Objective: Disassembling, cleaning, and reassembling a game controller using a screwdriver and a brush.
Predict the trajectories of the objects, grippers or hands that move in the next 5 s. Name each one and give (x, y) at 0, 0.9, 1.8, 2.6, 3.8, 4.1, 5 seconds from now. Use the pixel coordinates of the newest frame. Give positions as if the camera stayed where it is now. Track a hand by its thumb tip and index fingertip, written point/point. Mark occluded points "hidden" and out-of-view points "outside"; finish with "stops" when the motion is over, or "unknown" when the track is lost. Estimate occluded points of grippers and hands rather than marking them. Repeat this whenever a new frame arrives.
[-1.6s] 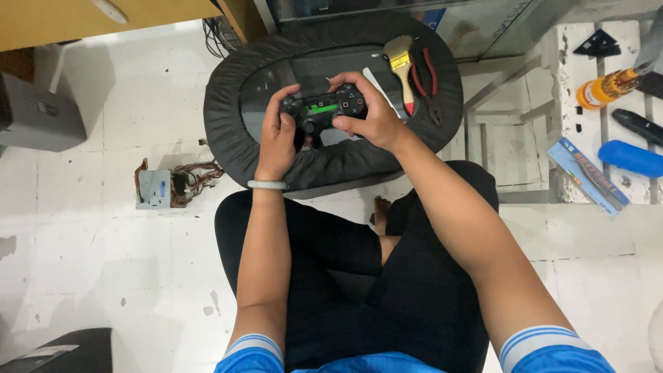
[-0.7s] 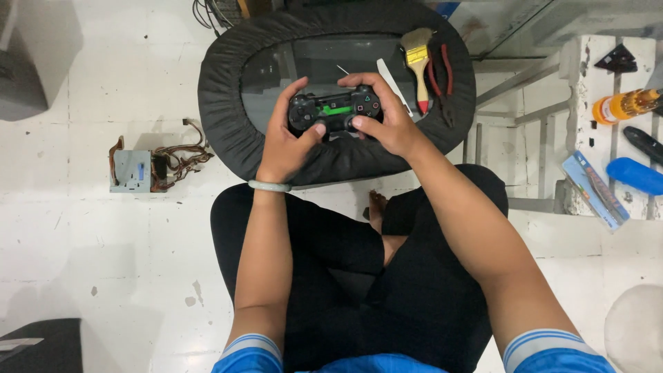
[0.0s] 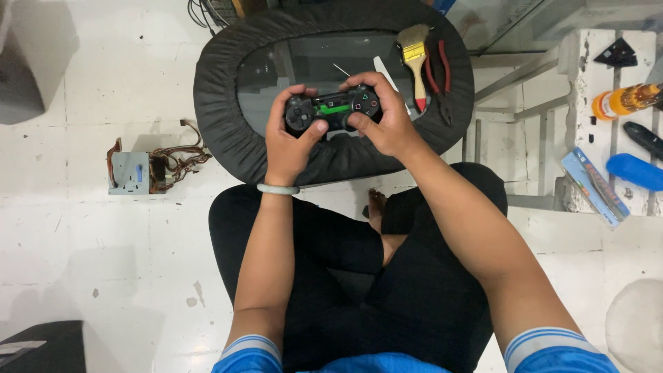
black game controller: (333, 109) (329, 113) (330, 113) (330, 120) (330, 127) (338, 131) (273, 87)
left hand: (325, 121)/(304, 91) (294, 115)/(296, 92) (284, 120)/(292, 87) (302, 135)/(300, 101) (308, 127)/(311, 107) (317, 131)/(318, 114) (255, 114)/(229, 87)
right hand: (349, 115)/(350, 86) (363, 99)/(365, 55) (355, 114)/(352, 76) (359, 118)/(347, 92) (353, 123)/(339, 114) (358, 126)/(346, 115) (392, 101)/(400, 96)

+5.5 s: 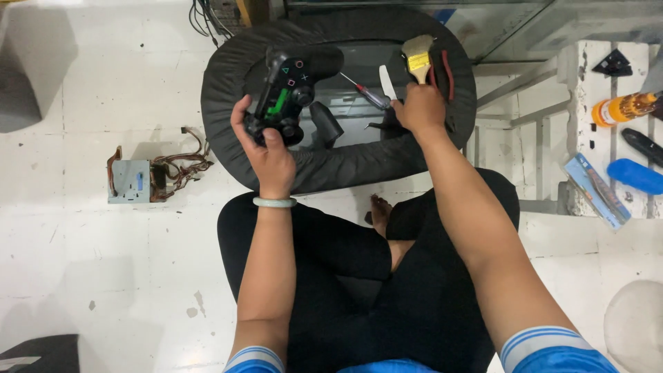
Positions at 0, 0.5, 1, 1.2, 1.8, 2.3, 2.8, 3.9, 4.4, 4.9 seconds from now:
black game controller: (284, 96) (305, 99) (281, 84) (264, 78) (268, 82) (278, 81) (277, 84) (291, 93) (311, 119) (327, 131)
paintbrush with red-tipped wooden handle: (420, 68) (414, 61) (350, 85) (316, 109) (321, 106) (340, 75) (378, 88) (401, 46) (408, 87) (461, 74)
left hand: (261, 129)/(240, 99) (311, 135)/(277, 110) (289, 117)/(260, 100) (266, 113)/(247, 99) (273, 120)/(253, 104) (282, 120)/(260, 101) (245, 114)/(269, 98) (263, 123)/(264, 108) (290, 118)/(277, 99) (319, 143)/(304, 133)
right hand: (398, 102)/(410, 96) (421, 86)/(434, 81) (382, 120)/(378, 104) (342, 132)/(335, 121) (349, 122)/(341, 113) (367, 104)/(359, 91) (423, 95)/(408, 85) (428, 79)/(421, 63) (465, 60)/(443, 71) (536, 44)/(497, 58)

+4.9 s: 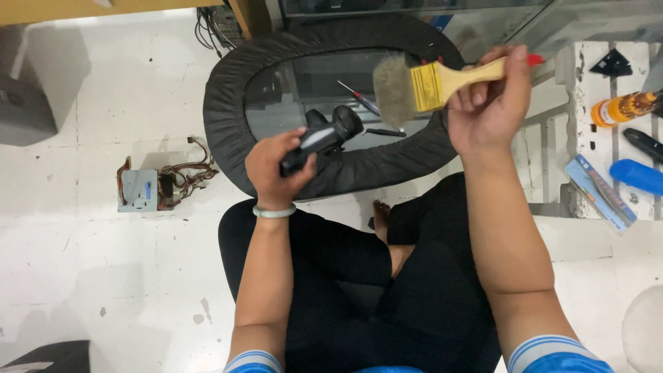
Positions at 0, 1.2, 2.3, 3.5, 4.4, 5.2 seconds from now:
black game controller: (319, 140) (342, 180) (273, 136) (278, 112) (303, 117) (296, 107)
paintbrush with red-tipped wooden handle: (448, 82) (408, 113) (393, 148) (326, 187) (356, 137) (376, 145)
left hand: (312, 151)/(296, 142) (344, 218)/(346, 211) (271, 133)/(289, 122) (281, 127)/(301, 120) (284, 124)/(314, 117) (284, 128)/(296, 114)
right hand: (519, 52)/(483, 66) (452, 85)/(431, 94) (421, 118)/(406, 120) (343, 241)/(335, 210) (366, 200)/(373, 175) (411, 163)/(405, 142)

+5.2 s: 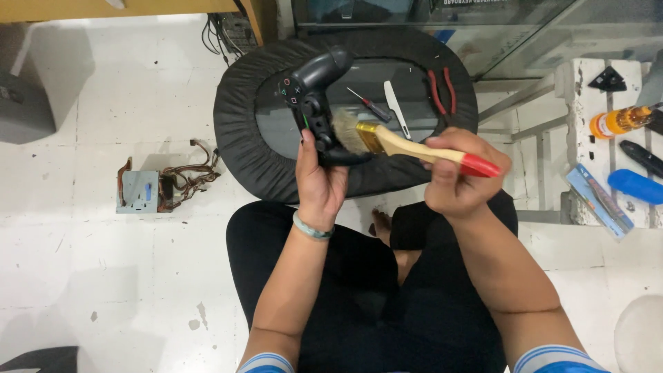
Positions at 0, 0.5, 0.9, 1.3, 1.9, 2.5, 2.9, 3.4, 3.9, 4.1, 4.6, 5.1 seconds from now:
black game controller: (316, 110) (301, 107) (314, 128) (316, 143) (342, 153) (332, 145) (329, 139) (335, 137) (325, 123) (331, 136) (331, 135) (323, 125)
paintbrush with red-tipped wooden handle: (402, 146) (436, 113) (429, 125) (422, 148) (409, 131) (403, 128) (387, 124) (414, 114) (364, 164) (388, 126) (412, 117) (373, 174)
left hand: (304, 130)/(315, 117) (299, 130)/(306, 112) (328, 138)/(309, 117) (329, 153)/(317, 128) (349, 168)/(337, 137) (350, 149)/(330, 127) (343, 140)/(330, 132) (356, 141)/(345, 129) (352, 140)/(344, 137) (352, 139)/(338, 124) (351, 142)/(340, 123) (284, 137)/(322, 110)
right hand: (438, 163)/(428, 145) (457, 122)/(456, 112) (476, 135)/(463, 123) (480, 153)/(461, 142) (450, 198)/(451, 166) (455, 144)/(439, 124) (411, 141)/(409, 126) (463, 142)/(448, 118) (385, 193)/(379, 169) (426, 153)/(418, 131) (471, 152)/(452, 123) (391, 185)/(383, 176)

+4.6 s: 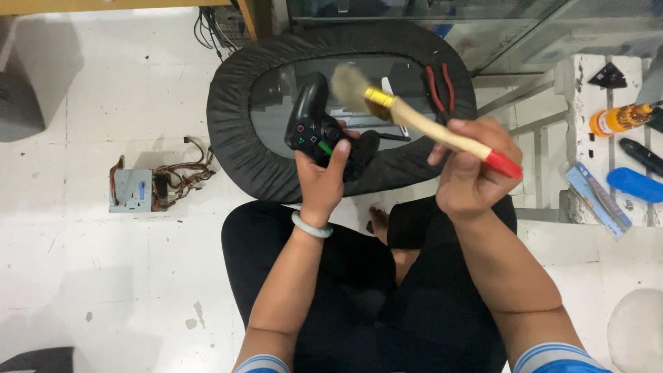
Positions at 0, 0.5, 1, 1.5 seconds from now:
black game controller: (328, 135) (321, 124) stops
paintbrush with red-tipped wooden handle: (412, 118) (372, 177) (369, 167) (366, 154)
left hand: (349, 142)/(338, 122) (280, 137)/(319, 109) (282, 140)/(315, 110) (287, 137)/(318, 105)
right hand: (474, 155)/(454, 125) (391, 190)/(383, 179) (383, 173)/(378, 166) (390, 174)/(383, 159)

